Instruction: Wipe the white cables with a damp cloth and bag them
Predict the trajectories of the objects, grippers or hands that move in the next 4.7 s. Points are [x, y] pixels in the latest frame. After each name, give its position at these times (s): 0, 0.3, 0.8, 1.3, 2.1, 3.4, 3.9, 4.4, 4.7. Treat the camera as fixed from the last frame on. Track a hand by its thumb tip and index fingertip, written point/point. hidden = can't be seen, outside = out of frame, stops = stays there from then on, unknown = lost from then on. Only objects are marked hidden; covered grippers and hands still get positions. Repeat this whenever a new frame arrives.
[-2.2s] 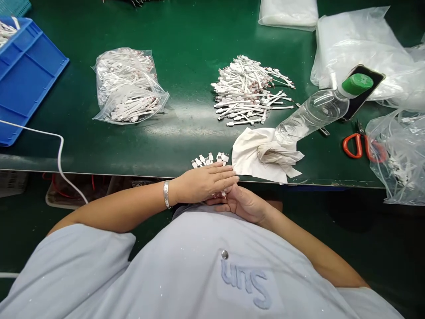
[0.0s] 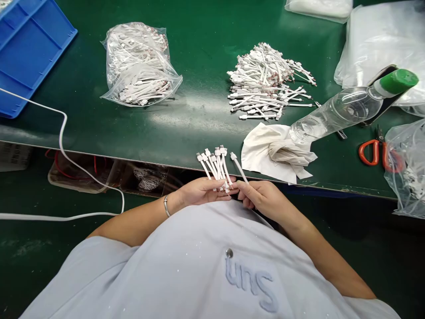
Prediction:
bunch of short white cables: [218, 168] [217, 168] [214, 169] [211, 170] [215, 168] [154, 88] hidden hidden hidden
single short white cable: hidden hidden hidden hidden [259, 166] [253, 170] [252, 161] [249, 157] [245, 164]
left hand: [226, 181]/[235, 181] [227, 181]/[241, 183] [224, 182]/[238, 183] [222, 182]/[236, 181] [223, 179]/[236, 180] [156, 83]/[153, 77] [142, 56]/[163, 61] [259, 150]/[261, 139] [257, 161]/[268, 148]
right hand: [236, 182]/[240, 201] [234, 181]/[226, 203] [220, 168]/[218, 160] [214, 158]/[213, 152] [264, 148]/[265, 141] [261, 150]/[260, 145] [264, 146]/[261, 141] [261, 141]/[263, 138] [280, 141]/[279, 139]

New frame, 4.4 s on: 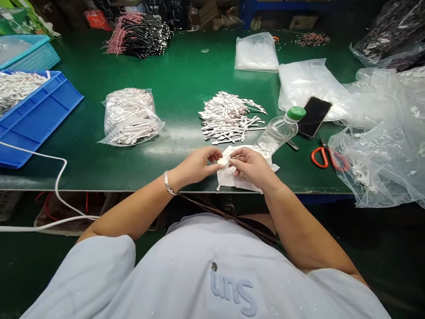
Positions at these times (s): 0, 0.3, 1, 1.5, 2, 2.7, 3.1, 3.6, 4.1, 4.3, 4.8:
stained crumpled wiping cloth: [240, 159] [247, 163] [264, 159] [274, 184] [279, 193] [340, 126] [305, 104] [326, 166] [347, 98] [317, 96] [232, 169]
clear plastic bottle with green cap: [279, 132] [279, 132] [279, 132] [279, 132] [279, 132] [279, 132] [278, 131] [374, 135] [294, 122] [285, 119] [282, 115]
left hand: [225, 168]/[225, 160] [229, 178]/[236, 166] [264, 178]/[258, 169] [282, 171]/[267, 182] [269, 194]/[257, 192] [228, 163]/[224, 167] [207, 167]/[207, 169] [228, 182]/[230, 165] unknown
right hand: [227, 161]/[230, 158] [243, 159]/[243, 157] [272, 160]/[270, 164] [270, 183]/[256, 177] [265, 196]/[256, 197] [321, 119]/[326, 132] [275, 120]/[297, 111] [354, 138]/[343, 150] [313, 104]/[324, 101] [287, 105]/[307, 100] [237, 176]/[230, 178]

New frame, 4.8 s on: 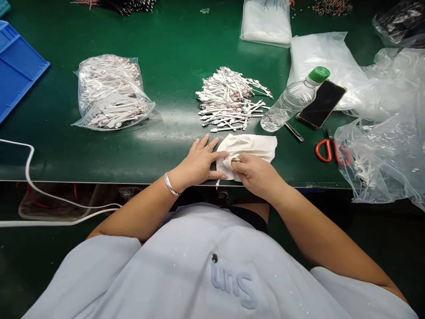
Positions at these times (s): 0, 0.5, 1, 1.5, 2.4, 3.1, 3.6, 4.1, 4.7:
single short white cable: [218, 174] [219, 174] [218, 174] [221, 175] [225, 172] [205, 167] [200, 168] [144, 135] hidden
stained crumpled wiping cloth: [232, 163] [233, 161] [232, 163] [231, 180] [254, 156] [252, 156] [249, 158] stops
left hand: [226, 178]/[228, 154] [225, 178]/[228, 154] [224, 186]/[227, 155] [223, 189]/[227, 155] [227, 156]/[228, 159] [216, 157]/[217, 143] [200, 155]/[199, 148] [129, 131]/[125, 130] [97, 123]/[91, 113]
right hand: [236, 169]/[229, 171] [237, 167]/[230, 167] [236, 170]/[230, 171] [232, 180]/[226, 185] [255, 163]/[248, 162] [257, 165]/[254, 172] [254, 166]/[250, 170] [252, 169]/[250, 166] [248, 169]/[253, 175]

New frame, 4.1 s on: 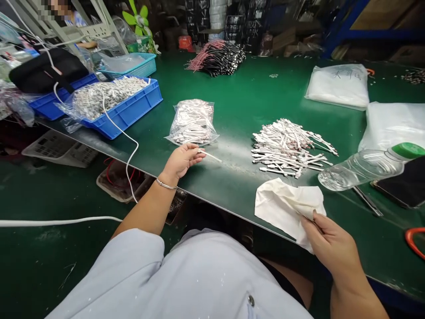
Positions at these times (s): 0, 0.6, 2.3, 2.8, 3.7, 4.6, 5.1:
bunch of short white cables: hidden hidden [268, 140] [272, 149] [261, 169] [251, 179] [252, 177]
left hand: [199, 149]/[196, 148] [180, 138]/[179, 131] [262, 146]/[257, 147] [267, 158]/[259, 163] [263, 178]/[265, 181] [266, 186]/[262, 191] [267, 182]/[264, 185]
right hand: [302, 220]/[299, 216] [298, 218]/[302, 228] [283, 203]/[287, 202] [284, 171]/[285, 164] [259, 179]/[261, 173] [260, 176]/[254, 168] [272, 175]/[267, 165]

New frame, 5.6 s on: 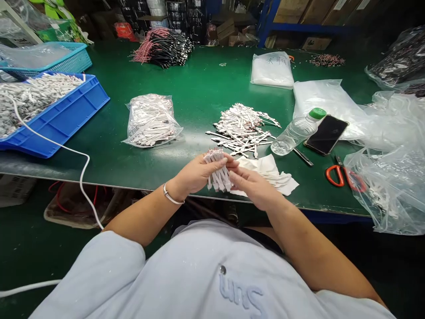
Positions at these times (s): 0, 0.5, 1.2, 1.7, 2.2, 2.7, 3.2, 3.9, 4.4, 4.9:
bunch of short white cables: [218, 170] [230, 209] [225, 210] [223, 208] stops
left hand: [229, 162]/[231, 162] [245, 206]/[249, 204] [236, 210]/[237, 206] [220, 206]/[224, 209] [221, 209]/[219, 213] [224, 207]/[224, 214] [227, 209]/[225, 216] [228, 203]/[230, 215] [235, 210]/[235, 207] [230, 208]/[232, 206]
right hand: [229, 174]/[218, 170] [224, 224]/[212, 223] [216, 227]/[213, 227] [221, 219]/[210, 216] [220, 224]/[214, 214] [218, 225]/[210, 216] [219, 229]/[212, 218] [222, 230]/[211, 223] [218, 233]/[210, 226] [230, 239]/[235, 249]

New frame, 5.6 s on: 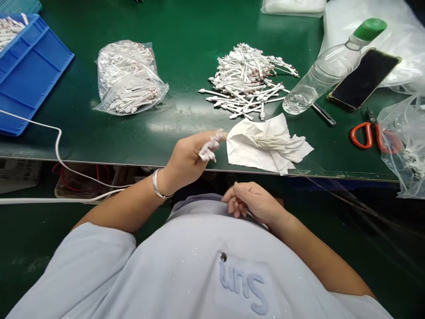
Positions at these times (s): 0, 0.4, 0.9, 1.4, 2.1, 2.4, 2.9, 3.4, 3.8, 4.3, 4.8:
bunch of short white cables: [211, 147] [211, 174] [208, 170] [208, 172] [212, 174] [212, 173] [212, 174] [213, 173] [226, 164] [230, 162] [210, 181]
single short white cable: hidden hidden hidden hidden hidden hidden hidden hidden [211, 167] [220, 145] [220, 145]
left hand: [221, 158]/[227, 149] [217, 180]/[230, 178] [187, 178]/[188, 178] [200, 169]/[199, 184] [209, 175]/[210, 187] [213, 176]/[212, 184] [217, 174]/[214, 184] [218, 175]/[217, 181] [222, 165]/[218, 169] [223, 157]/[218, 159] [221, 182]/[218, 180]
right hand: [232, 184]/[222, 203] [211, 183]/[202, 195] [203, 185]/[198, 190] [203, 181]/[195, 187] [211, 181]/[199, 187] [213, 181]/[201, 187] [215, 180]/[207, 187] [213, 180]/[208, 181] [235, 177]/[228, 183] [245, 183]/[235, 188] [216, 195]/[210, 201]

